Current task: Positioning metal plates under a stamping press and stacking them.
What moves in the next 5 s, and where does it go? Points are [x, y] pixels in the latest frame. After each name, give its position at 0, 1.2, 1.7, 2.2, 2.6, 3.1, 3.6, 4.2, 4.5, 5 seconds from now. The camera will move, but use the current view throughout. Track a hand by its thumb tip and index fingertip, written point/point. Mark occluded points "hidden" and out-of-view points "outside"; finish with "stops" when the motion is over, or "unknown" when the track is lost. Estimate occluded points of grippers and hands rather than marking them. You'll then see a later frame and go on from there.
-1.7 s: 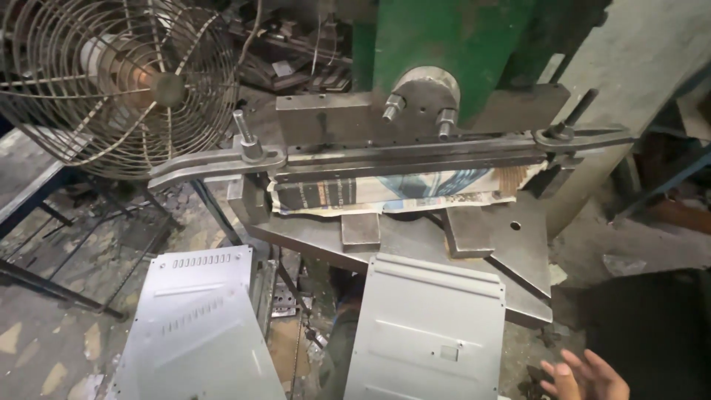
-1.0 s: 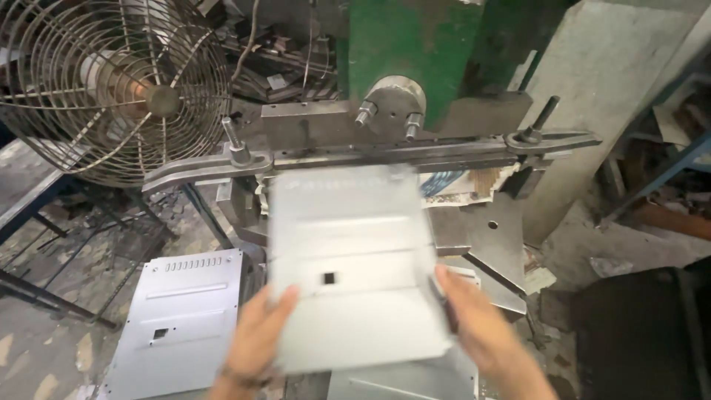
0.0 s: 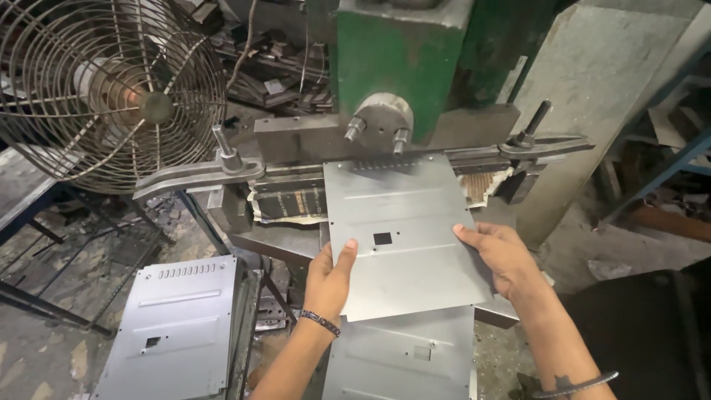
vented grey metal plate: [404, 236] [375, 296] [410, 231] [407, 230] [409, 230] [407, 233] [397, 350] [406, 340] [406, 346] [405, 348]
left hand: [352, 243]/[361, 241] [331, 246]/[284, 217] [346, 214]/[346, 216] [345, 215]/[347, 218] [345, 214]/[348, 213] [343, 232]/[342, 221] [349, 351]/[349, 333] [366, 315]/[359, 322] [360, 322]/[354, 320] [363, 279]/[353, 274]
right hand: [457, 229]/[454, 235] [445, 286]/[433, 288] [459, 211]/[452, 219] [458, 211]/[450, 221] [460, 207]/[455, 219] [472, 229]/[466, 232] [436, 377]/[461, 364] [453, 338]/[462, 350] [449, 347]/[465, 353] [450, 284]/[479, 280]

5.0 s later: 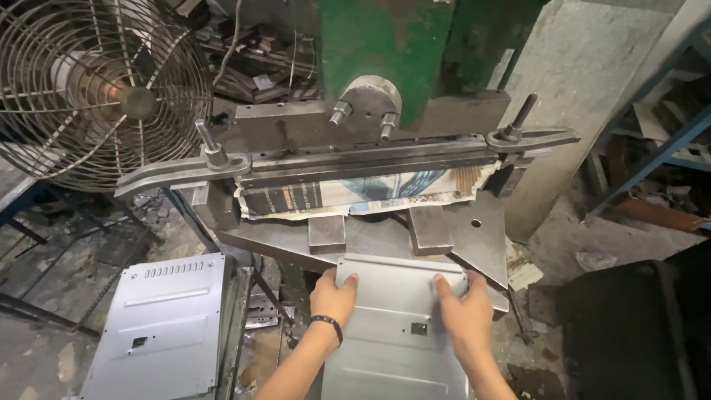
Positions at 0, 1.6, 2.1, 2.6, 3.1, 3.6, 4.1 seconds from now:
stack of grey metal plates: hidden [346, 349] [426, 310] [435, 334] [419, 321] [442, 339] hidden
left hand: [355, 274]/[345, 269] [296, 379]/[285, 365] [320, 336]/[343, 334] [344, 384]/[342, 365] [365, 342]/[344, 317] [373, 364]/[360, 339] [233, 338]/[223, 333]
right hand: [442, 278]/[470, 272] [441, 336]/[423, 326] [397, 225]/[424, 226] [410, 293]/[437, 263] [462, 322]/[479, 335] [465, 325]/[507, 314] [525, 372]/[537, 368]

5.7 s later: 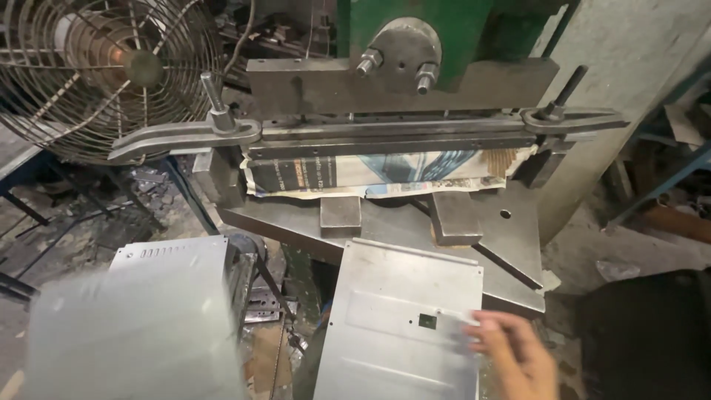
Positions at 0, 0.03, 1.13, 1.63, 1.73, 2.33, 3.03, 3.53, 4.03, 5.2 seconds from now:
vented grey metal plate: [151, 323] [153, 323] [422, 222] [419, 227] [428, 225] [419, 310] [432, 222] [433, 220] [439, 229] hidden
vented grey metal plate: [167, 251] [167, 251] [167, 251] [167, 251] [167, 251] [167, 251] [167, 251] [167, 251] [167, 251] [148, 330]
right hand: [493, 323]/[484, 314] [480, 319]/[465, 310] [477, 207]/[482, 208] [477, 207]/[479, 210] [483, 206]/[477, 215] [464, 312]/[509, 259] [473, 213]/[462, 224] [474, 214]/[463, 222] [489, 234]/[480, 235] unknown

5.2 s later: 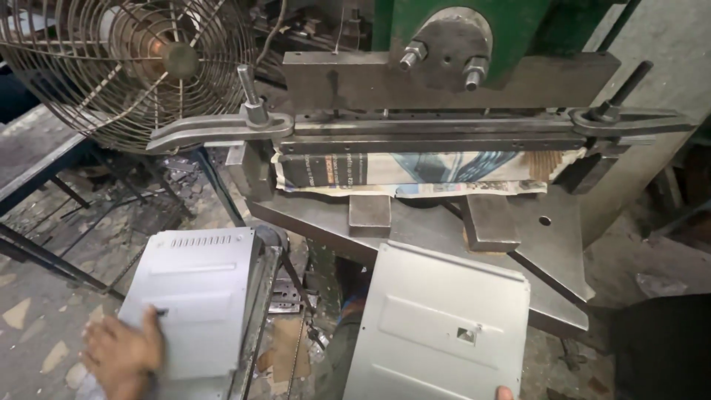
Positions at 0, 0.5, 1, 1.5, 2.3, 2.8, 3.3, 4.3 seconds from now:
vented grey metal plate: [183, 306] [244, 288] [456, 227] [487, 221] [386, 251] [493, 252] [497, 218] [496, 213]

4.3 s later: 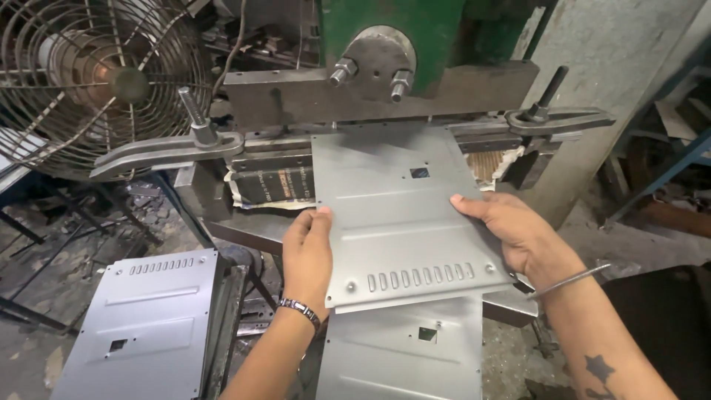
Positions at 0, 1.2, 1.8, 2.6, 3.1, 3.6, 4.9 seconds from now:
vented grey metal plate: [402, 217] [399, 345] [386, 340] [382, 350] stops
vented grey metal plate: [144, 330] [144, 330] [144, 330] [236, 285] [327, 241] [379, 216] [322, 266]
left hand: [326, 211]/[335, 228] [338, 352]/[331, 325] [231, 290]/[231, 284] unknown
right hand: [457, 200]/[453, 209] [456, 364]/[478, 348] [457, 343]/[452, 350] [486, 340]/[505, 341] [431, 232]/[417, 240] [465, 200]/[458, 209] [455, 289]/[529, 229]

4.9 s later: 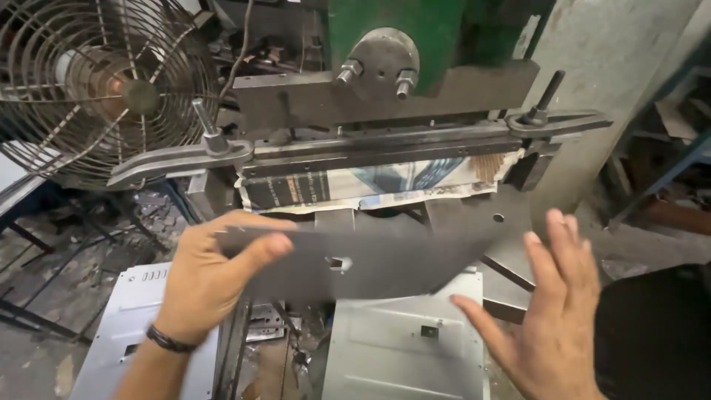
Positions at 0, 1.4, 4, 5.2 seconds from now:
vented grey metal plate: [350, 261] [417, 217] [380, 341] [380, 341]
vented grey metal plate: [128, 328] [128, 328] hidden [389, 220]
left hand: [265, 226]/[270, 224] [352, 202]/[362, 204] unknown
right hand: [468, 292]/[540, 231] [481, 219]/[469, 227] [409, 326]/[401, 327] [475, 213]/[474, 220]

